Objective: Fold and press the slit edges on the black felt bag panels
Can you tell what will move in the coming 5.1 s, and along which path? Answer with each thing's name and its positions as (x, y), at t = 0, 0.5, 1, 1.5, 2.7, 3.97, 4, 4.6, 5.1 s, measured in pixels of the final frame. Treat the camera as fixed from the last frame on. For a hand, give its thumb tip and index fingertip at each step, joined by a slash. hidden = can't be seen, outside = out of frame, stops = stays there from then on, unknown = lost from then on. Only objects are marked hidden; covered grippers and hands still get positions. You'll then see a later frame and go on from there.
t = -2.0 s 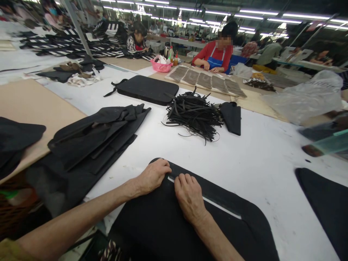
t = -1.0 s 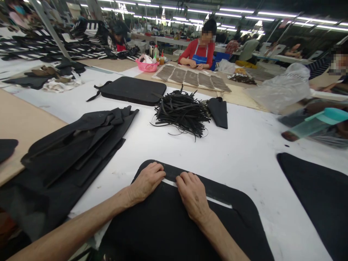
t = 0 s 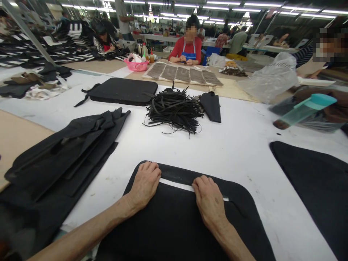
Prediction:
black felt bag panel with slit: (177, 221) (177, 222) (180, 223) (185, 225) (183, 229) (182, 226) stops
left hand: (160, 175)/(161, 178) (159, 173)/(160, 178) (165, 181)/(168, 183) (165, 192)/(176, 181) (179, 198)/(188, 188) (179, 198)/(190, 185) (179, 198)/(191, 185) (179, 198)/(189, 186) (183, 200)/(192, 189)
right hand: (196, 184)/(195, 189) (196, 183)/(195, 187) (196, 182)/(195, 187) (196, 181)/(197, 187) (194, 187)/(190, 187) (226, 189)/(224, 194) (226, 189)/(224, 194) (228, 190)/(224, 194) (228, 192)/(223, 193)

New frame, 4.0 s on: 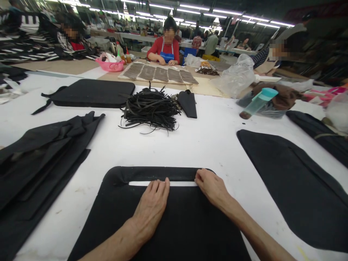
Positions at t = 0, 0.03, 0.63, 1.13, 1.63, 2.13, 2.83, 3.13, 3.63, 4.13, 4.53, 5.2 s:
black felt bag panel with slit: (160, 221) (160, 221) (162, 221) (163, 219) (162, 218) (162, 217) (169, 218) (167, 222) (165, 219) (167, 221) (166, 218) (157, 217)
left hand: (157, 194)/(168, 180) (157, 194)/(169, 180) (157, 195)/(168, 181) (161, 196)/(171, 183) (174, 191)/(192, 180) (174, 190)/(194, 181) (172, 199)/(181, 180) (175, 209)/(177, 190) (181, 218)/(180, 187) (185, 212)/(190, 190) (185, 214)/(189, 193) (147, 208)/(144, 189)
right hand: (200, 177)/(199, 183) (200, 177)/(199, 182) (202, 178)/(199, 183) (202, 179)/(198, 182) (202, 180)/(197, 181) (204, 180)/(206, 176) (210, 181)/(213, 184) (201, 180)/(200, 184) (182, 180)/(185, 182) (203, 182)/(207, 184) (213, 183)/(215, 186) (142, 175)/(142, 178)

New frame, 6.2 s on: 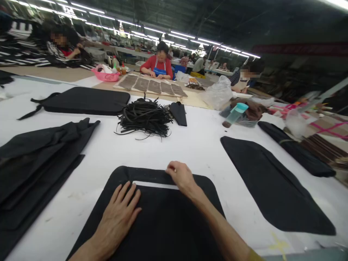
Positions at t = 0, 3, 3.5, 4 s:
black felt bag panel with slit: (152, 221) hidden hidden (279, 183)
black felt bag panel with slit: (35, 154) outside outside (89, 209)
left hand: (139, 207)/(141, 192) (25, 177)/(28, 174) outside (135, 206)/(137, 200)

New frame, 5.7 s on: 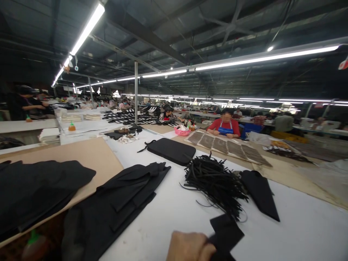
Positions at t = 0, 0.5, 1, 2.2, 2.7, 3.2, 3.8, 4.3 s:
black felt bag panel with slit: (220, 239) outside outside outside outside outside outside outside
left hand: (198, 227)/(197, 246) (168, 213)/(163, 227) (175, 227)/(170, 229) outside outside outside (197, 258)/(204, 259) (193, 239)/(188, 247)

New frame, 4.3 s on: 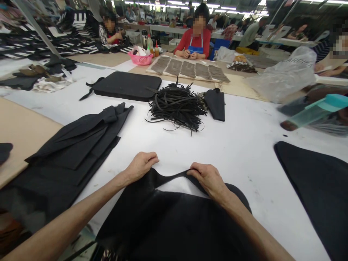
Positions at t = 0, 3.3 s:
black felt bag panel with slit: (174, 221) (189, 218)
left hand: (158, 160)/(156, 166) (152, 172)/(151, 166)
right hand: (189, 170)/(190, 176) (250, 199)/(235, 192)

